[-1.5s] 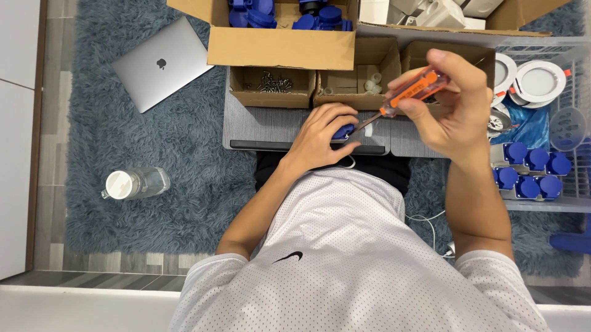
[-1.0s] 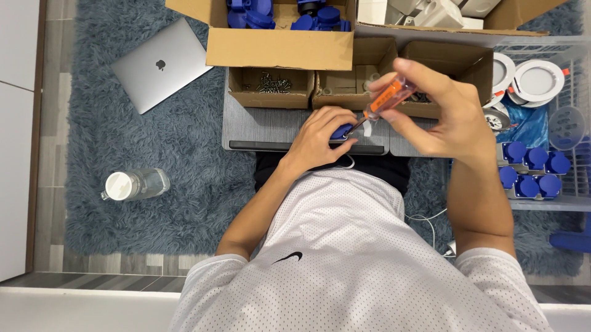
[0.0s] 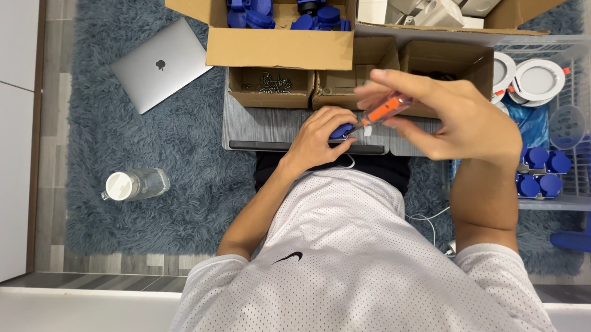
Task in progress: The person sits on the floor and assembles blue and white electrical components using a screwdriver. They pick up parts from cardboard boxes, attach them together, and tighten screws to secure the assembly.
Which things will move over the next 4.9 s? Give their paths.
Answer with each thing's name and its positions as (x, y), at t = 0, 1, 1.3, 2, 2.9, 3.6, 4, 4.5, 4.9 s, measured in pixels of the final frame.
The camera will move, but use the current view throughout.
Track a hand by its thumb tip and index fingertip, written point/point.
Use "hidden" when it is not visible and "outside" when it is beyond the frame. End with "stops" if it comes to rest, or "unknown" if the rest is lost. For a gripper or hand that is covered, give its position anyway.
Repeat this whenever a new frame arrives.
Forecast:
right hand: (390, 119)/(375, 74) (386, 125)/(375, 79) (355, 108)/(375, 71) (374, 125)/(369, 82) (380, 112)/(372, 60) (352, 122)/(368, 70) (369, 124)/(363, 85) (370, 124)/(358, 95) (364, 133)/(369, 90)

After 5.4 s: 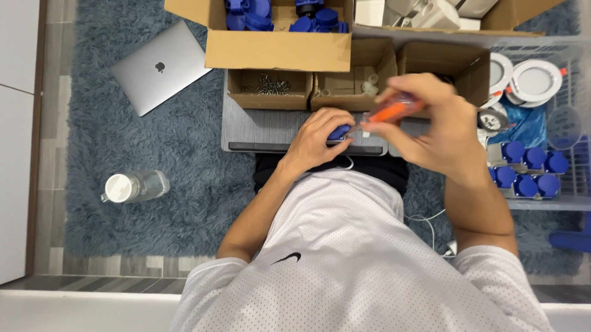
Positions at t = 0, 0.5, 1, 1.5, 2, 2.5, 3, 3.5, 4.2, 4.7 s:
orange-handled screwdriver: (386, 113) (347, 86) (297, 82) (296, 82) (337, 89) (424, 103) (431, 108) (435, 107) (437, 91) (442, 82)
small metal screw: hidden hidden hidden hidden (272, 75) (296, 89) (296, 105) (297, 105) (308, 113) (309, 113)
left hand: (353, 141)/(353, 124) (346, 147)/(357, 123) (344, 146)/(350, 122) (345, 146)/(351, 121) (346, 144)/(347, 123) (296, 113)/(285, 100) (301, 109)/(298, 98) (299, 110)/(298, 102) (308, 115)/(311, 109) (310, 119)/(312, 109)
right hand: (368, 134)/(390, 85) (335, 95)/(371, 77) (293, 91)/(304, 86) (293, 90)/(304, 85) (331, 97)/(357, 88) (440, 112)/(491, 101) (457, 118)/(507, 100) (461, 115)/(510, 96) (459, 93)/(509, 63) (461, 83)/(518, 38)

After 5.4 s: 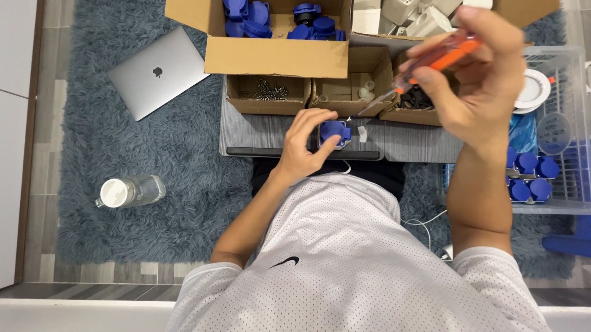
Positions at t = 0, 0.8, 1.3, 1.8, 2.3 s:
orange-handled screwdriver: (425, 68) (374, 78) (377, 74) (373, 74) (380, 81)
left hand: (338, 137)/(335, 116) (349, 148)/(336, 121) stops
right hand: (416, 67)/(462, 21) (375, 85)/(382, 26) (350, 81)/(380, 34) (369, 85)/(375, 29) (354, 90)/(384, 38)

